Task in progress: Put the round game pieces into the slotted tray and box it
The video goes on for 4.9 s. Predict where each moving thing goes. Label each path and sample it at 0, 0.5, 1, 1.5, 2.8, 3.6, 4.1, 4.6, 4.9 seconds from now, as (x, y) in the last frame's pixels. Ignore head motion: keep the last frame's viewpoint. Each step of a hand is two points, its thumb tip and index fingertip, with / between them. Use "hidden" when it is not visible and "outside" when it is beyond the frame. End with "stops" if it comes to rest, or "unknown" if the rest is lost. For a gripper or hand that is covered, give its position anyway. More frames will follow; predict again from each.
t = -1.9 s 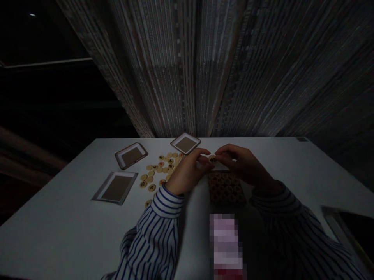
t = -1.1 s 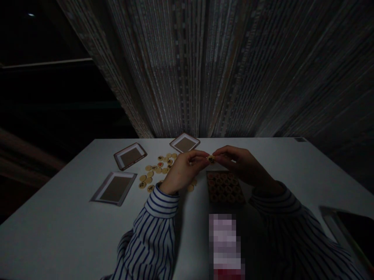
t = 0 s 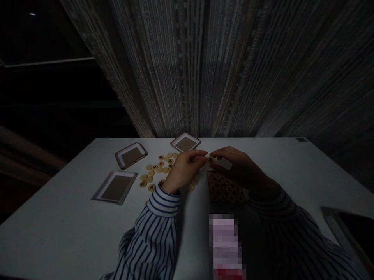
left hand: (208, 159)/(209, 155) (205, 161)/(207, 154) (199, 164)/(202, 156) (198, 166)/(201, 158) (199, 169)/(200, 158) (199, 169)/(201, 161) (200, 169)/(202, 159) (205, 197)/(205, 185) (208, 205)/(208, 191)
right hand: (212, 166)/(209, 158) (212, 168)/(209, 161) (216, 176)/(215, 174) (214, 179)/(216, 178) (215, 178)/(214, 179) (216, 180)/(214, 179) (224, 169)/(221, 165) (247, 188)/(241, 181) (245, 193)/(238, 186)

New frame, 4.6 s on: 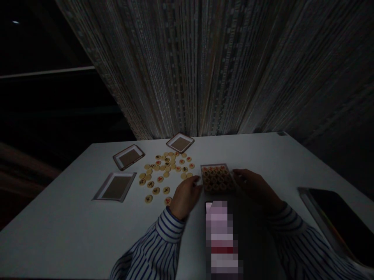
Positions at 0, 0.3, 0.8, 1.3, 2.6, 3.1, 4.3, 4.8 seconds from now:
left hand: (200, 186)/(200, 177) (203, 194)/(202, 183) (202, 195)/(205, 184) (201, 193)/(205, 184) (201, 193)/(203, 186) (201, 193)/(204, 190) (196, 189)/(199, 185) (197, 189)/(198, 185)
right hand: (235, 176)/(230, 171) (234, 180)/(229, 176) (234, 183)/(228, 177) (234, 183)/(227, 177) (234, 183)/(230, 182) (235, 182)/(233, 181) (236, 177)/(234, 175) (238, 177)/(234, 173)

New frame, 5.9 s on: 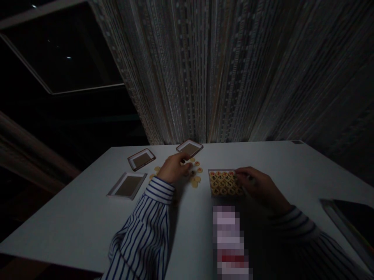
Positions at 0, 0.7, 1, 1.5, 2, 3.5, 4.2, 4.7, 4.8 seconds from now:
round wooden game piece with dark character: hidden hidden hidden hidden (198, 156) (211, 154) stops
left hand: (191, 164)/(191, 160) (192, 171)/(194, 168) (193, 172)/(194, 170) (193, 172)/(194, 171) (200, 159)/(200, 152) (207, 152)/(208, 149) (209, 153)/(211, 152) stops
right hand: (238, 175)/(234, 172) (218, 149)/(215, 149) (217, 151)/(215, 151) (218, 150)/(215, 150) (219, 150)/(216, 151) (215, 153)/(213, 153) (214, 155)/(209, 152) (212, 158)/(208, 152) (212, 158)/(208, 152)

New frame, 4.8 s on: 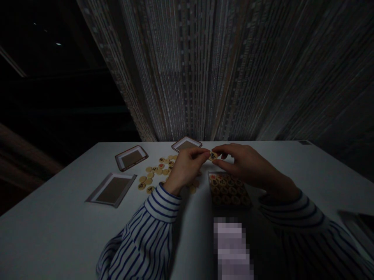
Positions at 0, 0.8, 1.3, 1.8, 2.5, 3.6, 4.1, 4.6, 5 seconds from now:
round wooden game piece with dark character: (213, 156) (214, 164) (216, 170) (215, 174) (215, 174) stops
left hand: (210, 153)/(212, 153) (206, 167)/(207, 162) (207, 172)/(209, 169) (207, 174)/(211, 174) (206, 174)/(210, 172) (206, 175)/(210, 176) (206, 175)/(210, 176) (206, 174)/(210, 175) (206, 171)/(208, 165)
right hand: (215, 161)/(210, 153) (216, 166)/(214, 164) (217, 172)/(216, 172) (217, 175)/(217, 175) (217, 175)/(217, 176) (217, 175)/(215, 176) (218, 175)/(215, 175) (219, 172)/(218, 173) (233, 171)/(229, 171)

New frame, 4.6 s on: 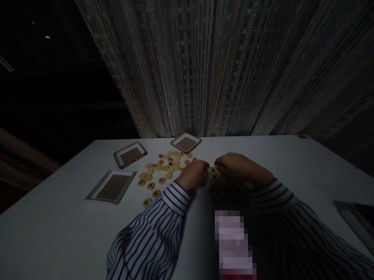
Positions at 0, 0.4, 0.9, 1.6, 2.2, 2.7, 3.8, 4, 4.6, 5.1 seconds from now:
left hand: (206, 169)/(210, 170) (206, 166)/(207, 161) (210, 189)/(210, 179) (212, 196)/(213, 184) (210, 195)/(212, 184) (210, 196)/(213, 185) (210, 195)/(213, 189) (210, 195)/(213, 193) (215, 198)/(217, 198) (216, 206)/(218, 207)
right hand: (219, 167)/(217, 168) (232, 165)/(229, 166) (248, 180)/(241, 176) (246, 184)/(238, 179) (246, 184)/(237, 180) (246, 184)/(238, 179) (246, 184)/(238, 176) (247, 183)/(239, 176) (247, 181)/(241, 175) (248, 179)/(243, 173)

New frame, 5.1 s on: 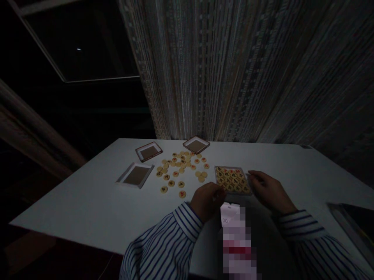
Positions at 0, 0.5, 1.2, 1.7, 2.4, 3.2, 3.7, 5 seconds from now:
left hand: (222, 195)/(224, 196) (215, 204)/(218, 204) (177, 161)/(177, 161) (187, 152)/(188, 153) (176, 148)/(177, 147) (167, 153)/(170, 153) (167, 159)/(170, 155) (169, 156)/(170, 151)
right hand: (251, 177)/(247, 173) (243, 173)/(240, 170) (214, 158)/(213, 159) (200, 152)/(201, 153) (198, 152)/(200, 154) (190, 152)/(192, 155) (184, 155)/(184, 158) (182, 157)/(182, 159)

